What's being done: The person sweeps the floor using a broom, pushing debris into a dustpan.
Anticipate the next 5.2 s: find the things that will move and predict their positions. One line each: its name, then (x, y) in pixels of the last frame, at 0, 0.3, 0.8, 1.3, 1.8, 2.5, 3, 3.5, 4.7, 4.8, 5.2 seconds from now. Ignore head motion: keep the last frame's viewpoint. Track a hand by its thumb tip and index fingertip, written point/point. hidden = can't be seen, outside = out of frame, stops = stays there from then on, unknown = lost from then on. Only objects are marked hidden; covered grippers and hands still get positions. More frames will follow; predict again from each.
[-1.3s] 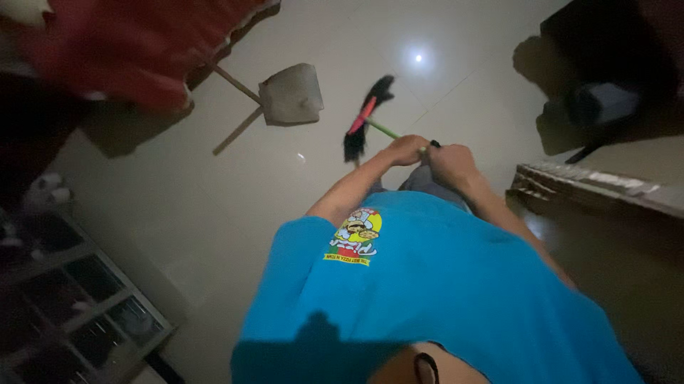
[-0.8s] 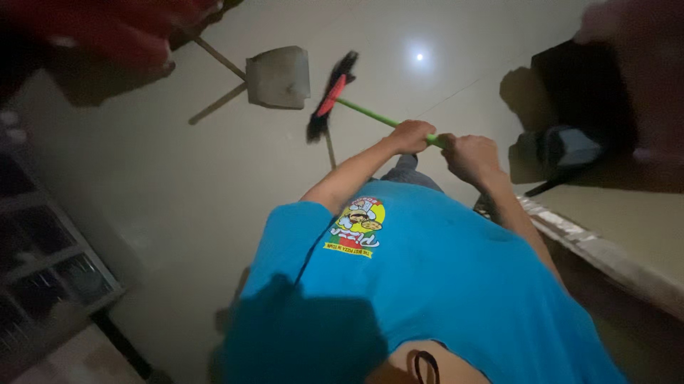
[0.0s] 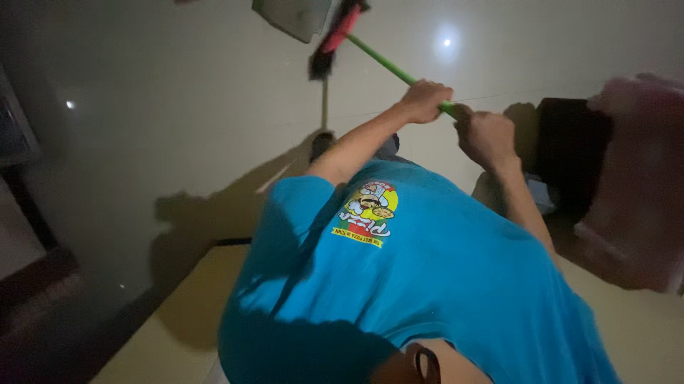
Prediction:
broom with green handle and red head: (379, 59) (387, 71) (381, 65) (362, 57) (379, 69) (392, 77) (369, 53) (363, 58) (411, 64) (399, 66) (399, 67)
left hand: (441, 108)/(444, 102) (435, 117)/(439, 108) (441, 115)/(441, 109) (412, 103)/(414, 93) (424, 112)/(425, 103) (440, 122)/(441, 111) (410, 103)/(412, 94) (403, 99)/(404, 90) (461, 88)/(456, 85) (447, 85)/(443, 84) (464, 88)/(454, 85)
right hand: (458, 124)/(457, 107) (450, 128)/(450, 115) (459, 127)/(458, 116) (431, 115)/(426, 103) (436, 123)/(436, 110) (454, 132)/(459, 122) (425, 121)/(428, 108) (419, 113)/(421, 100) (477, 101)/(483, 96) (461, 99)/(466, 95) (488, 96)/(494, 99)

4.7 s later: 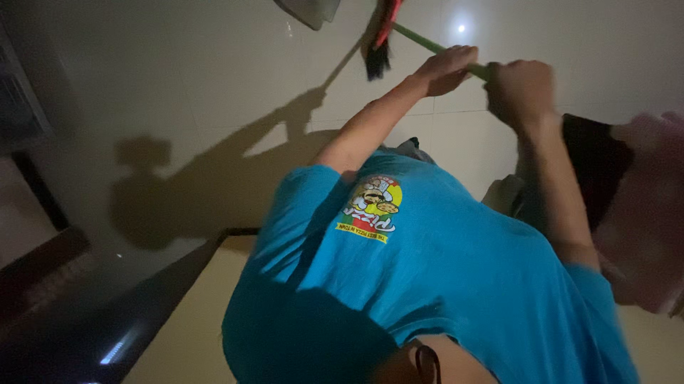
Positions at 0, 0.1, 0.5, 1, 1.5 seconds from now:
broom with green handle and red head: (421, 41) (408, 43) (408, 44) (434, 47) (407, 53)
left hand: (472, 69)/(468, 65) (458, 65)/(454, 64) (476, 68)/(466, 65) (466, 68)/(470, 57) (456, 80)/(455, 75)
right hand: (489, 83)/(496, 78) (473, 80)/(478, 77) (501, 78)/(508, 81) (482, 79)/(478, 74) (484, 94)/(484, 83)

